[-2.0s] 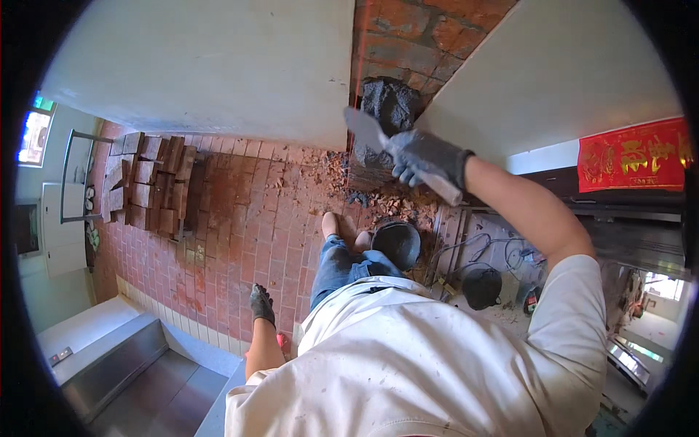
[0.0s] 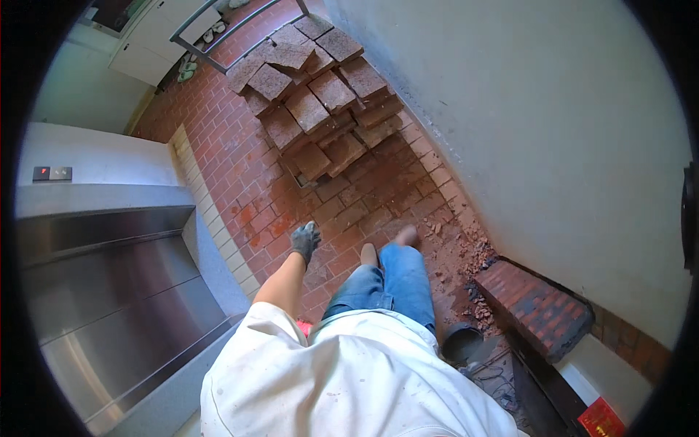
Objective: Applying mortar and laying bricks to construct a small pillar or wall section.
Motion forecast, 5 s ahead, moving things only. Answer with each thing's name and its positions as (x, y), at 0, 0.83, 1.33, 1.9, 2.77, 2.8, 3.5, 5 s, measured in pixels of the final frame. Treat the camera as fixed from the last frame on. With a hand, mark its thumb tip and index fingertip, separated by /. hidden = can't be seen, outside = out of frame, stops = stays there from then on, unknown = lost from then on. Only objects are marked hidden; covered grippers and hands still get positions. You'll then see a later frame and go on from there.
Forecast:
steel bricklaying trowel: hidden (481, 243) (458, 234) (478, 264) (467, 418) (463, 419) (437, 410) (450, 411)
red clay brick: (270, 81) (266, 73) (281, 81) outside (502, 428) (503, 423) (484, 382) (484, 408)
left hand: (306, 228)/(307, 225) (260, 99)/(264, 100) (269, 112)/(258, 107) (385, 339)/(410, 359) (480, 395)/(489, 385) (480, 391)/(488, 381) (462, 364)/(473, 354) (480, 390)/(483, 387)
right hand: (486, 353)/(481, 354) (478, 275)/(472, 280) (440, 268)/(443, 262) (438, 306)/(434, 290) (446, 415)/(450, 409) (443, 417)/(446, 411) (429, 414)/(425, 412) (446, 412)/(444, 409)

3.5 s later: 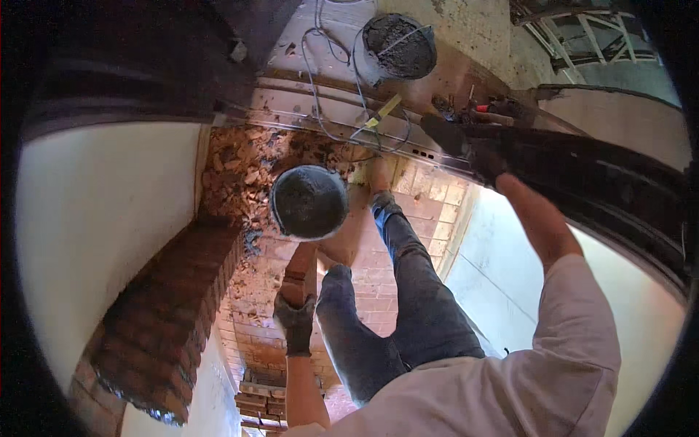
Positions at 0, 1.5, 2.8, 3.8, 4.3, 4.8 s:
steel bricklaying trowel: (450, 138) (442, 79) (374, 157) (290, 287) (270, 346) (236, 261)
red clay brick: (299, 273) (379, 51) outside outside (160, 436) outside
left hand: (314, 298)/(288, 287) (356, 81)/(346, 73) (269, 371)/(207, 342) (254, 389)/(211, 379) (212, 392)/(183, 393) (248, 404)/(209, 402)
right hand: (465, 159)/(465, 167) (448, 96)/(444, 109) (533, 165)/(516, 143) (353, 328)/(320, 308) (384, 338)/(338, 359) (400, 281)/(359, 250)

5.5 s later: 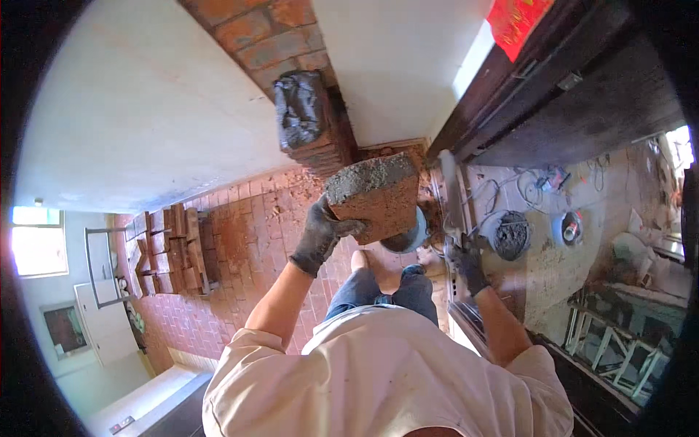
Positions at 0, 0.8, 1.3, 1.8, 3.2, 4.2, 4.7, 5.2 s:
steel bricklaying trowel: (452, 199) (350, 112) (343, 101) (345, 103) (312, 131) (294, 120) (296, 134) (290, 125)
red clay brick: (375, 198) (300, 117) (295, 109) (297, 109) (291, 106) stops
left hand: (363, 226)/(356, 194) (279, 107)/(286, 100) (279, 100)/(286, 99) (280, 102)/(287, 102) (240, 156)/(240, 148) (294, 102)/(292, 96) stops
right hand: (448, 244)/(449, 239) (331, 141)/(336, 152) (320, 126)/(324, 134) (322, 121)/(326, 132) (313, 174)/(310, 176) (298, 163)/(295, 175) (294, 177)/(295, 177) (292, 168)/(293, 168)

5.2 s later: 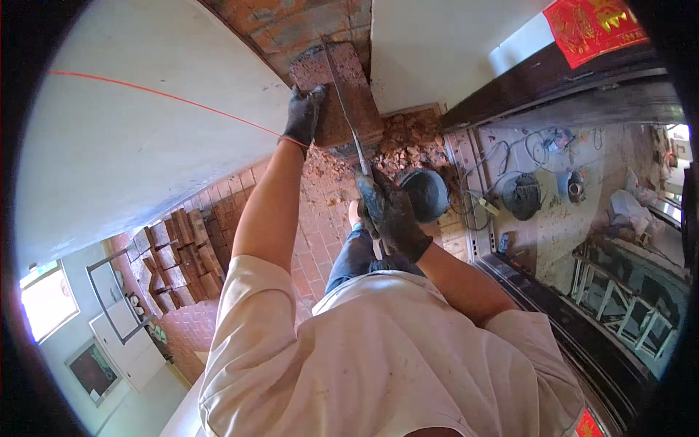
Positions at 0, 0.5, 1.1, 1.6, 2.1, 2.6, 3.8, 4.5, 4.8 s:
steel bricklaying trowel: (351, 126) (357, 125) (396, 189) (388, 150) (395, 80) (364, 109) (407, 114) (414, 54) (366, 69)
left hand: (326, 88)/(318, 77) (324, 87)/(321, 79) (268, 154)/(274, 151) (290, 322)/(300, 325) (287, 187)/(295, 192) (324, 98)/(330, 99) (327, 122)/(345, 97) (338, 121)/(347, 96) (291, 127)/(286, 108)
right hand: (366, 183)/(359, 178) (368, 172)/(361, 173) (451, 219)/(451, 207) (448, 149)/(443, 136) (435, 150)/(433, 142) (373, 187)/(373, 167) (426, 154)/(410, 162) (433, 176)/(410, 185) (365, 166)/(359, 172)

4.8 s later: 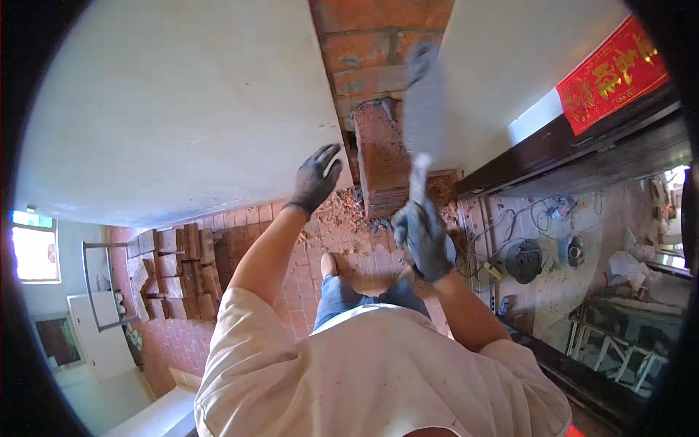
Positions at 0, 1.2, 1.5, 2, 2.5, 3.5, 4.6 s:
steel bricklaying trowel: (423, 126) (455, 215) (399, 276) (360, 160) (356, 165) (364, 212) (369, 192)
left hand: (342, 165)/(339, 148) (278, 256)/(281, 259) (247, 260)/(248, 264) (221, 236)/(223, 238) (226, 262)/(225, 265) (227, 266)/(230, 267) (228, 259)/(228, 261)
right hand: (411, 204)/(404, 210) (457, 243)/(459, 228) (400, 332)/(408, 320) (358, 206)/(358, 211) (352, 206)/(350, 211) (368, 269)/(383, 252) (364, 269)/(380, 251)

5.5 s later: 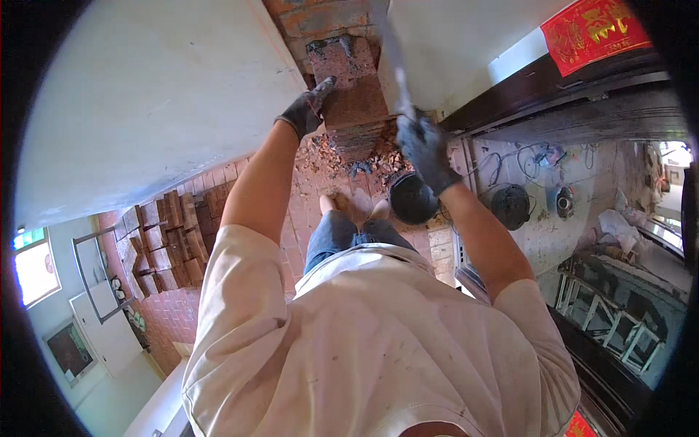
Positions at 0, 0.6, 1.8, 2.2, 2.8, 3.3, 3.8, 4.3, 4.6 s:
steel bricklaying trowel: (396, 66) (384, 112) (368, 93) (385, 111) (397, 132) (406, 133) (379, 146) (416, 227) (423, 207)
left hand: (338, 106)/(339, 83) (339, 84)/(343, 88) (340, 85)/(345, 83) (321, 83)/(330, 90) (254, 284)/(265, 291) (254, 284)/(262, 292) (248, 246)/(252, 252) (317, 250)/(316, 251) (373, 206)/(367, 204)
right hand: (405, 123)/(400, 127) (391, 199)/(392, 185) (379, 143)/(375, 149) (412, 183)/(413, 184) (454, 135)/(453, 128) (458, 156)/(456, 146) (391, 206)/(390, 201) (422, 250)/(421, 257) (422, 210)/(417, 216)

